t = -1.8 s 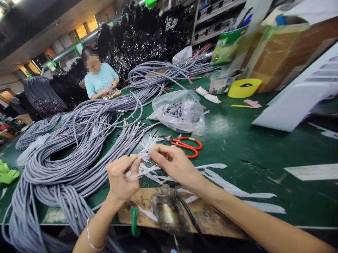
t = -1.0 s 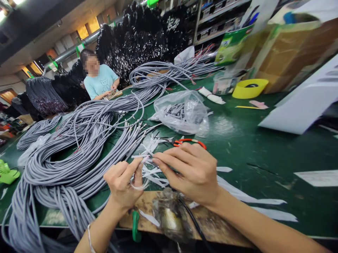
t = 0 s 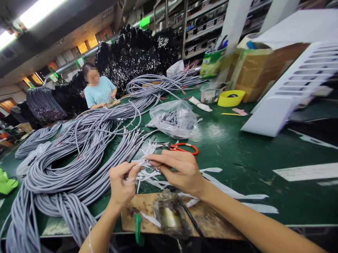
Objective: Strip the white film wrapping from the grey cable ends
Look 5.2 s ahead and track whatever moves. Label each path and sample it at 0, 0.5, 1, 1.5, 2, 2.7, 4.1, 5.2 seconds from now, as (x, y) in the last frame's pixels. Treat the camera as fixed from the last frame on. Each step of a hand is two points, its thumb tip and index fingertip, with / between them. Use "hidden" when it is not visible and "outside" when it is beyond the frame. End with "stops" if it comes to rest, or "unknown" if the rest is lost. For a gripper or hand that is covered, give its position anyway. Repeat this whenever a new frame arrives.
grey multi-core cable: (138, 164) (143, 167) (134, 162) (141, 158) (134, 162) (143, 169) (135, 163) (144, 165)
black corded stripping tool: hidden hidden hidden hidden hidden (159, 160) (161, 176) (163, 162)
left hand: (138, 164)/(144, 170) (143, 168)/(145, 167) (133, 159)/(139, 161) (138, 162)/(144, 156) (133, 160)/(140, 161) (140, 170)/(144, 168) (134, 162)/(138, 160) (137, 170)/(148, 165)
right hand: (152, 160)/(145, 159) (149, 165)/(150, 172) (147, 166)/(151, 171) (147, 160)/(150, 173) (150, 158)/(145, 154) (145, 161)/(146, 167) (146, 166)/(147, 178) (151, 155)/(149, 163)

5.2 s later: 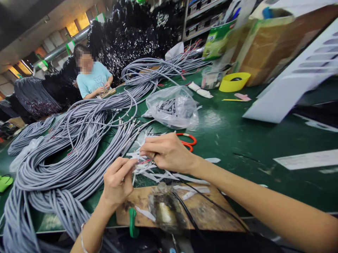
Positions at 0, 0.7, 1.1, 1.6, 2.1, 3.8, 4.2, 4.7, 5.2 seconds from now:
grey multi-core cable: (136, 161) (126, 154) (115, 163) (124, 165) (129, 159) (124, 156) (122, 157) (126, 164) (126, 166)
orange-handled scissors: (183, 141) (183, 141) (183, 141) (183, 141) (183, 141) (167, 140) (154, 139) (151, 158) (151, 162)
black corded stripping tool: (157, 156) (160, 161) (147, 145) (143, 161) (148, 160) stops
left hand: (129, 166)/(141, 161) (127, 157)/(128, 149) (122, 161)/(118, 159) (125, 168)/(128, 183) (129, 161)/(133, 156) (130, 158)/(126, 154) (123, 159)/(127, 158) (127, 163)/(132, 165) (128, 161)/(128, 172)
right hand: (145, 149)/(142, 158) (159, 162)/(155, 158) (149, 146)/(146, 151) (130, 160)/(132, 169) (132, 161)/(136, 161) (165, 142)/(167, 142) (138, 143)/(153, 142) (139, 157)/(148, 157) (142, 156)/(145, 157)

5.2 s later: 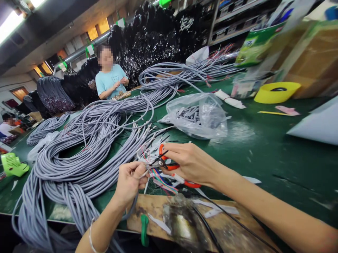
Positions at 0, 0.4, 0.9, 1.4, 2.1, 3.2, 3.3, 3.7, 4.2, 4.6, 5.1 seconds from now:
grey multi-core cable: (146, 169) (145, 168) (139, 175) hidden hidden hidden hidden hidden hidden hidden hidden
grey multi-core cable: hidden hidden hidden hidden (135, 148) (141, 161) (143, 159) (145, 163) (142, 158) (139, 161) (143, 162)
orange-handled scissors: (173, 169) (173, 156) (186, 163) (189, 159) stops
thin metal pick: hidden hidden hidden hidden hidden (165, 147) (168, 145) (174, 153) (160, 143) hidden hidden
left hand: (150, 164)/(146, 175) (146, 165)/(146, 173) (141, 179)/(145, 171) outside (136, 151)/(138, 154) (142, 170)/(145, 184) (143, 161)/(147, 171) (145, 166)/(152, 161) (142, 162)/(146, 157) (142, 162)/(144, 158) (143, 165)/(148, 161)
right hand: (161, 161)/(164, 162) (161, 152)/(170, 158) (179, 154)/(179, 155) (172, 181)/(168, 185) (158, 162)/(162, 165) (149, 152)/(153, 159) (148, 147)/(152, 152) (143, 158)/(150, 158) (144, 141)/(154, 154) (149, 161)/(151, 171) (146, 159)/(153, 175)

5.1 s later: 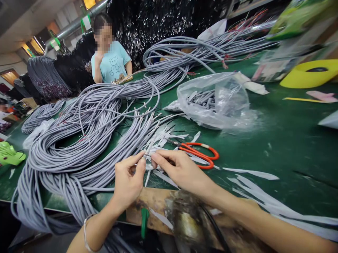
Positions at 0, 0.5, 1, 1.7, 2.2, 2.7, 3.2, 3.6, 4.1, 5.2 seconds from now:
grey multi-core cable: (145, 156) (143, 158) (143, 158) (145, 160) (138, 152) (141, 156) (141, 156) (147, 157) (147, 159) (143, 155)
left hand: (145, 160)/(151, 154) (144, 160)/(148, 157) (143, 162)/(147, 158) (146, 163)/(150, 161) (141, 154)/(145, 156) (139, 156)/(146, 161) (141, 158)/(146, 157) (147, 162)/(150, 156) (145, 162)/(149, 155) (140, 158)/(144, 154)
right hand: (150, 154)/(157, 171) (154, 160)/(155, 169) (157, 161)/(158, 169) (151, 157)/(164, 176) (149, 206)/(146, 211) (153, 157)/(157, 170) (155, 157)/(158, 171) (153, 156)/(161, 174) (151, 159)/(153, 169) (156, 156)/(160, 169)

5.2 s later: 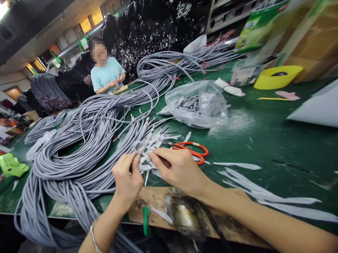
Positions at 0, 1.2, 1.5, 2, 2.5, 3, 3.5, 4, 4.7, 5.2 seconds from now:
left hand: (137, 157)/(141, 154) (139, 157)/(143, 156) (134, 154)/(142, 159) (140, 159)/(146, 169) (135, 154)/(142, 160) (139, 158)/(143, 170) (135, 152)/(137, 162) (139, 158)/(141, 171) (134, 152)/(137, 160) (139, 157)/(141, 156)
right hand: (150, 153)/(155, 165) (145, 182)/(147, 189) (146, 155)/(152, 167) (144, 154)/(151, 169) (147, 153)/(150, 162) (145, 155)/(156, 169) (146, 155)/(153, 167) (149, 157)/(153, 163) (168, 149)/(167, 164) (147, 155)/(152, 168)

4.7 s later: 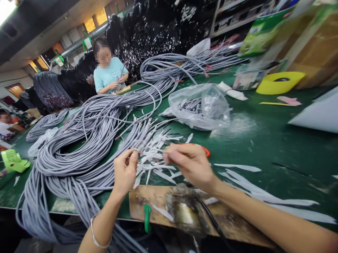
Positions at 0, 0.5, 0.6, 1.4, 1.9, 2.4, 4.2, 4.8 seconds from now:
grey multi-core cable: (137, 152) (142, 154) (142, 154) (147, 155) (140, 153) (139, 156) (132, 153) (136, 155)
left hand: (139, 150)/(140, 158) (143, 155)/(144, 154) (143, 156)/(144, 153) (143, 156)/(149, 155) (140, 152)/(141, 165) (142, 153)/(142, 164) (135, 153)/(136, 149) (139, 154)/(141, 151)
right hand: (174, 147)/(172, 162) (151, 153)/(156, 166) (152, 153)/(157, 167) (164, 148)/(166, 162) (141, 155)/(145, 146) (139, 157)/(145, 156) (168, 124)/(162, 136) (145, 154)/(150, 169)

